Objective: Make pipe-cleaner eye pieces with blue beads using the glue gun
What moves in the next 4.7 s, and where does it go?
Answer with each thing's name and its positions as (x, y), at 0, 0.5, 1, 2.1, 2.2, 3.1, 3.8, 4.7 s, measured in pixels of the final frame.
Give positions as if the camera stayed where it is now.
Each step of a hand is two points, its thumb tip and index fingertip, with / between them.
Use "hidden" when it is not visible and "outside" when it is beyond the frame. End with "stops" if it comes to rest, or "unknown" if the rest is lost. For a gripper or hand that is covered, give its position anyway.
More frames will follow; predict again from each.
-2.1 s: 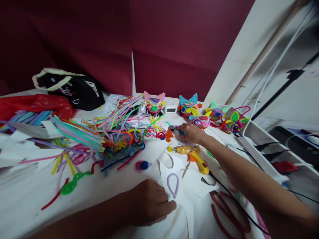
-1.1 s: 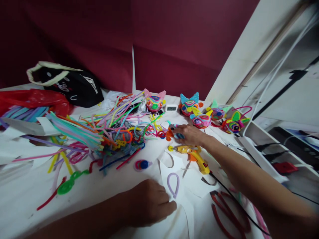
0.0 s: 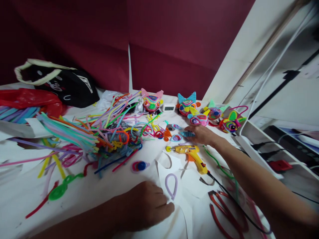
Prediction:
light-blue and pink pipe-cleaner eye piece: (175, 127) (175, 127) (174, 124) (185, 133) (184, 134) (176, 138) (154, 145) (156, 146)
light-blue and pink pipe-cleaner eye piece: (176, 138) (176, 138) (176, 138) (176, 138) (176, 138) hidden hidden (164, 138)
left hand: (170, 207)/(171, 209) (169, 204)/(169, 209) (168, 204)/(164, 211) (167, 206)/(170, 208) (168, 206)/(170, 208) (167, 204)/(170, 207) (166, 206)/(167, 208) (167, 206)/(166, 208)
right hand: (188, 138)/(184, 131) (176, 127)/(176, 124) (173, 125)/(174, 123) (182, 132)/(185, 127) (180, 132)/(184, 128) (173, 136)/(174, 135) (157, 147)/(157, 142) (162, 137)/(164, 136)

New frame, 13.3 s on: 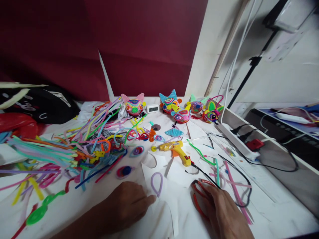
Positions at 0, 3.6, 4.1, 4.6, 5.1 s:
hot-pink pipe-cleaner loop: (132, 135) (130, 130) (129, 129) (138, 128) (144, 136)

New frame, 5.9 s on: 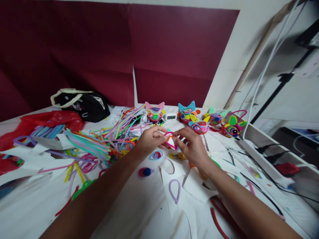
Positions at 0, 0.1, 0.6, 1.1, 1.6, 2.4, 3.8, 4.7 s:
hot-pink pipe-cleaner loop: (169, 140) (169, 140) (168, 140) (168, 141) (168, 141) (169, 139) (169, 143) (168, 147)
left hand: (171, 137)/(168, 133) (171, 139)/(168, 133) (170, 139)/(169, 133) (170, 138)/(169, 133) (168, 140)/(170, 133) (169, 144)/(171, 135) (171, 140)/(172, 134) (171, 142)/(170, 142)
right hand: (174, 138)/(172, 137) (174, 139)/(171, 137) (169, 142)/(168, 140) (170, 140)/(167, 140) (171, 140)/(168, 142) (171, 142)/(170, 144) (178, 134)/(178, 137) (171, 140)/(170, 140)

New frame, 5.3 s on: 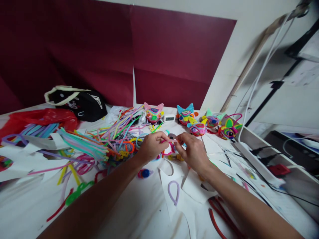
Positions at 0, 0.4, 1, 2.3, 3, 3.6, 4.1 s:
hot-pink pipe-cleaner loop: (167, 147) (166, 148) (172, 145) (172, 147) (173, 148) stops
left hand: (167, 144)/(169, 142) (168, 143)/(168, 143) (169, 142)/(171, 139) (171, 148)/(176, 145) (172, 145)/(175, 149) (170, 147)/(173, 151) (173, 147)/(175, 152)
right hand: (177, 143)/(175, 144) (179, 144)/(179, 145) (183, 151)/(182, 142) (173, 150)/(179, 154) (172, 148)/(179, 152) (174, 149)/(181, 154) (175, 151)/(182, 155)

